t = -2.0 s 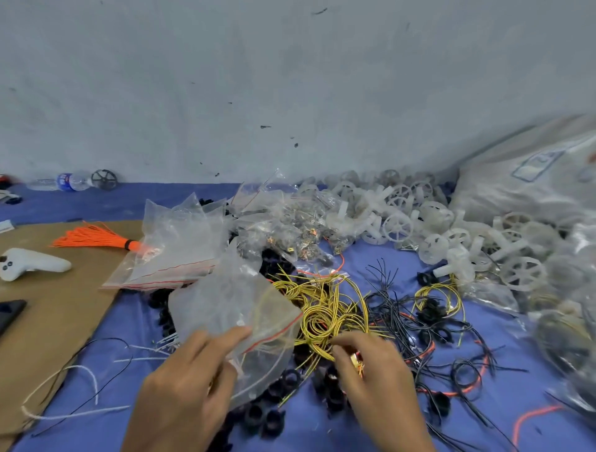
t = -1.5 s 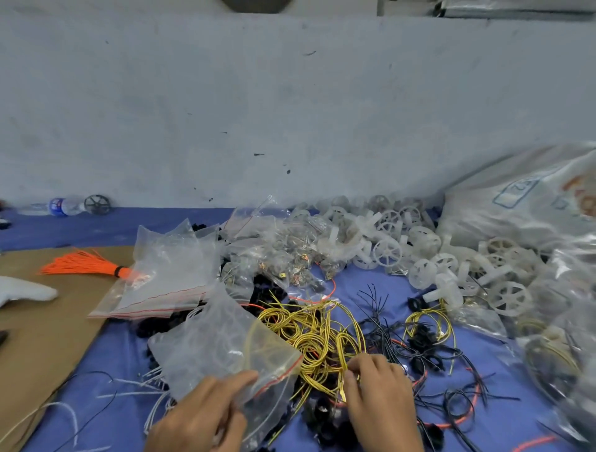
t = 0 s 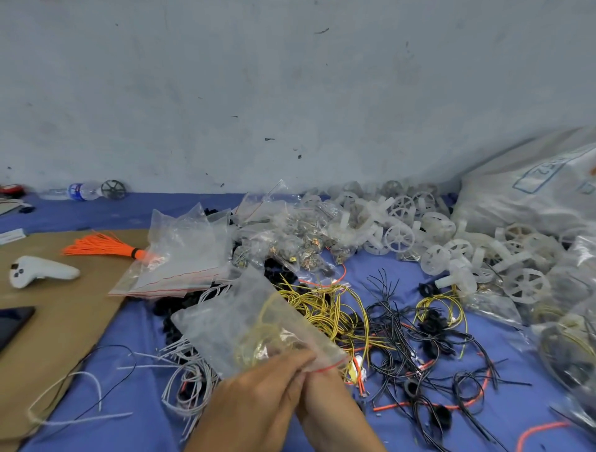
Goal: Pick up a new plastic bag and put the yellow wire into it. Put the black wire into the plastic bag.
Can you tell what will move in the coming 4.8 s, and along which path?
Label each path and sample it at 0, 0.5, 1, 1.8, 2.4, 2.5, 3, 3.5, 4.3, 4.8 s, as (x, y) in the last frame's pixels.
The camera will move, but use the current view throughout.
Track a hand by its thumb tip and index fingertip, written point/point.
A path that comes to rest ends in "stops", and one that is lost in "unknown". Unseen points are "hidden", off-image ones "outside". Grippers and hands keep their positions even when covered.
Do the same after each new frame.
clear zip bag with red stripe: hidden hidden (246, 344) (263, 355) (263, 356) (261, 355) (261, 358) (260, 355) (254, 355) (243, 360)
coiled yellow wire: (265, 343) (248, 340) (224, 335) (232, 341) (232, 342) (233, 341) (231, 346) (230, 342) (220, 351) (209, 355)
coiled black wire: hidden hidden hidden (425, 313) (433, 290) (432, 296) (431, 281) (433, 277) (263, 362) (250, 367)

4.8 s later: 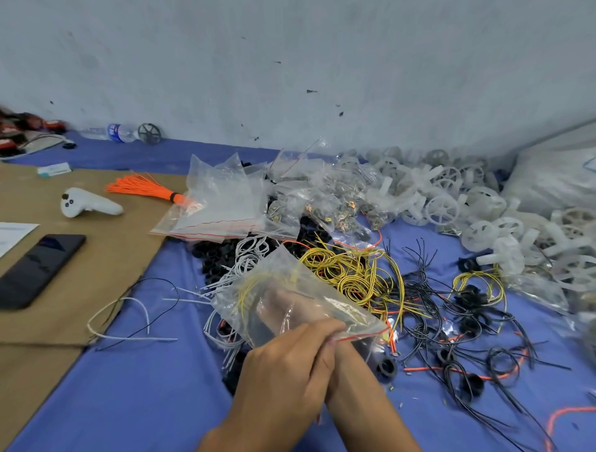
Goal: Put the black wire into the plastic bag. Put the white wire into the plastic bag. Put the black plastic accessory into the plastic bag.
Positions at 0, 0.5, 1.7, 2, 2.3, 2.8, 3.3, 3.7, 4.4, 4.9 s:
clear zip bag with red stripe: (293, 303) (306, 343) (361, 237) (358, 260) (350, 265) (338, 319) (372, 240) (391, 214) (373, 271) (379, 294)
coiled yellow wire: (261, 294) (274, 308) (359, 276) (360, 280) (349, 275) (363, 283) (376, 289) (406, 249) (376, 279) hidden
coiled black wire: (294, 311) (281, 314) hidden hidden hidden hidden hidden hidden hidden hidden
coiled white wire: hidden (254, 254) (233, 117) (321, 201) (329, 228) hidden hidden hidden (384, 271) (368, 299)
black plastic ring fitting: hidden hidden (394, 373) (394, 373) (394, 373) (394, 373) (394, 373) (387, 362) (374, 344) (394, 298)
left hand: (334, 344)/(347, 325) (243, 248)/(248, 246) (217, 93)/(238, 79) (312, 179)/(328, 188) (321, 228)/(331, 226) (333, 269)/(356, 255) (393, 222)/(397, 212) (390, 391)/(400, 373) (367, 334)/(379, 335) (343, 283)/(363, 271)

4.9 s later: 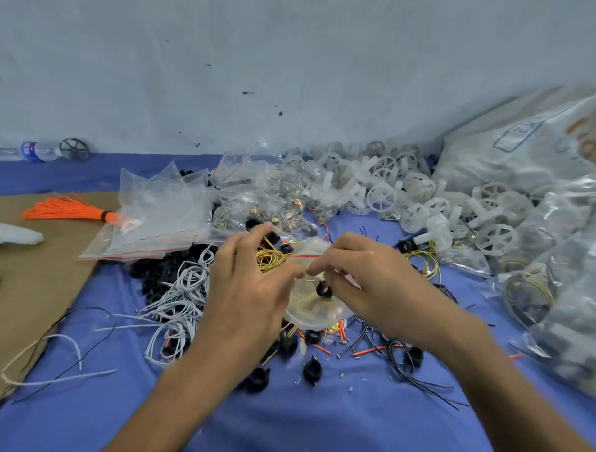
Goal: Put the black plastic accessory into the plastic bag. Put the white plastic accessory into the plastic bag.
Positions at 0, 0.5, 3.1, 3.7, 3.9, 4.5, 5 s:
clear zip bag with red stripe: (315, 287) (337, 293) hidden (353, 248) (313, 233) (231, 159) (253, 251)
coiled yellow wire: hidden hidden hidden (329, 275) (275, 275) (272, 262) (270, 254)
coiled white wire: (305, 294) hidden hidden hidden (289, 296) hidden hidden
black plastic ring fitting: (324, 289) (339, 285) hidden hidden hidden hidden hidden
white plastic wheel part: (437, 232) (435, 223) hidden (352, 269) (320, 257) (234, 190) (244, 237)
left hand: (282, 281)/(299, 266) (287, 300)/(325, 282) unknown
right hand: (328, 270)/(306, 270) (428, 225)/(434, 207) unknown

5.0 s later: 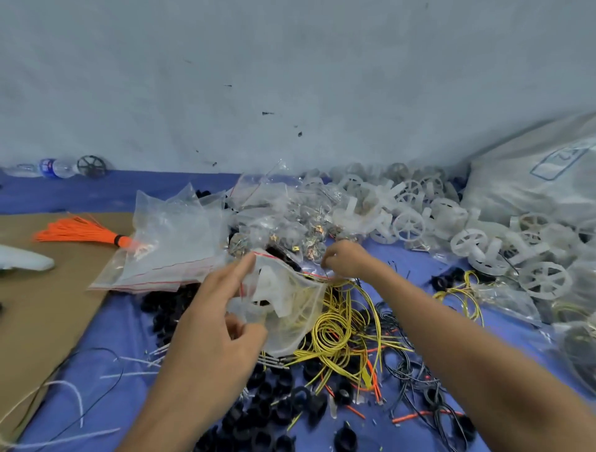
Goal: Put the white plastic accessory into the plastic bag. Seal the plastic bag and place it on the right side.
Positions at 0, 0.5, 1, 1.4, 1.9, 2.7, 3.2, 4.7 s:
clear zip bag with red stripe: (279, 303) (276, 306) (284, 321) (260, 319) (254, 348) (290, 306) (315, 374) (316, 402)
coiled yellow wire: (300, 308) (299, 308) (303, 329) hidden hidden (284, 344) (302, 343) hidden
black plastic ring fitting: hidden hidden hidden hidden hidden (331, 446) outside outside
white plastic wheel part: (273, 291) (270, 297) (282, 312) (254, 308) (247, 325) (310, 343) (323, 420) (325, 421)
small clear hardware packet: (321, 253) (347, 232) (402, 366) (329, 375) (260, 384) (277, 306) (308, 403) hidden
left hand: (256, 325)/(260, 250) (251, 331)/(265, 257) (267, 360)/(280, 277) (272, 421)/(300, 318) (235, 435)/(268, 418) (157, 225)/(150, 214) (221, 356)/(223, 328) (253, 352)/(254, 341)
right hand: (327, 261)/(325, 268) (352, 213)/(342, 213) (414, 329)/(379, 309) (272, 345)/(256, 347) (284, 389)/(267, 373) (358, 187)/(360, 188) (380, 311)/(390, 317) (266, 343)/(272, 336)

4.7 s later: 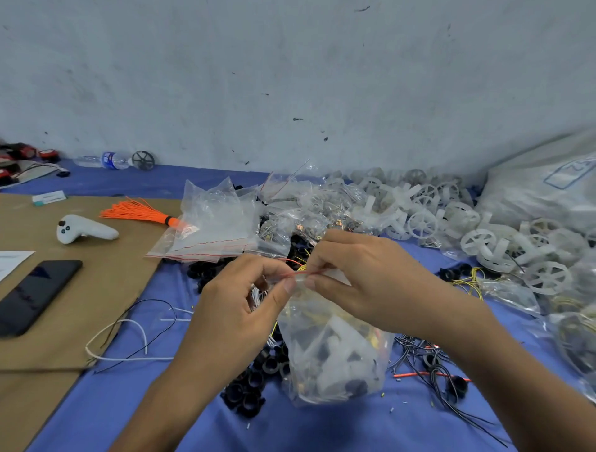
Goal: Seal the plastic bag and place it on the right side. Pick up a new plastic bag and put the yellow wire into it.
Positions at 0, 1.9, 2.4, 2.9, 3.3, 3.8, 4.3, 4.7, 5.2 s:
clear zip bag with red stripe: (333, 340) (347, 362) (405, 321) outside (488, 282) (488, 282) (488, 282) (513, 280) (577, 301)
coiled yellow wire: hidden hidden (367, 302) (454, 319) (503, 329) (503, 329) (503, 329) (514, 309) hidden
coiled black wire: hidden hidden (413, 358) hidden hidden hidden hidden (503, 295) hidden
black plastic ring fitting: (356, 388) hidden (488, 424) hidden hidden hidden hidden hidden hidden
white plastic wheel part: (340, 356) (346, 375) (435, 377) (582, 298) (489, 287) (489, 287) (489, 287) (512, 270) hidden
left hand: (293, 283)/(294, 277) (366, 307)/(358, 308) unknown
right hand: (303, 276)/(307, 275) (389, 304)/(392, 311) (537, 241)/(538, 257) outside (348, 336)/(344, 338) (346, 341)/(348, 336) (391, 308)/(401, 287) (550, 264)/(540, 264) (527, 299)/(540, 286)

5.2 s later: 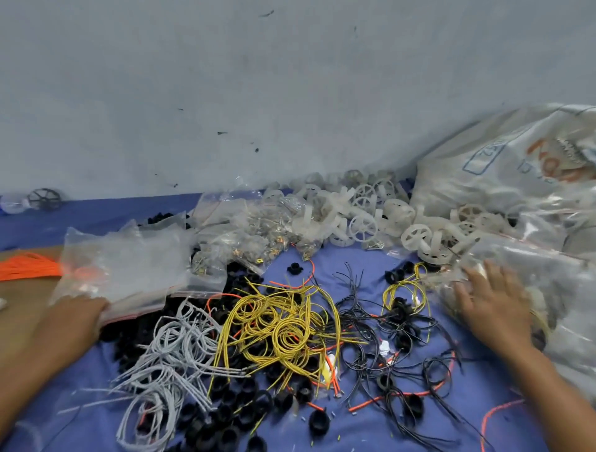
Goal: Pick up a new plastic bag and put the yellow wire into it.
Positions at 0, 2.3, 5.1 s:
clear zip bag with red stripe: (498, 284) (453, 309) (453, 309)
clear zip bag with red stripe: (126, 266) (179, 403) (231, 351)
left hand: (80, 343)/(92, 324) outside/(175, 425) (229, 392)/(242, 349)
right hand: (458, 289)/(467, 273) outside/(197, 450) unknown

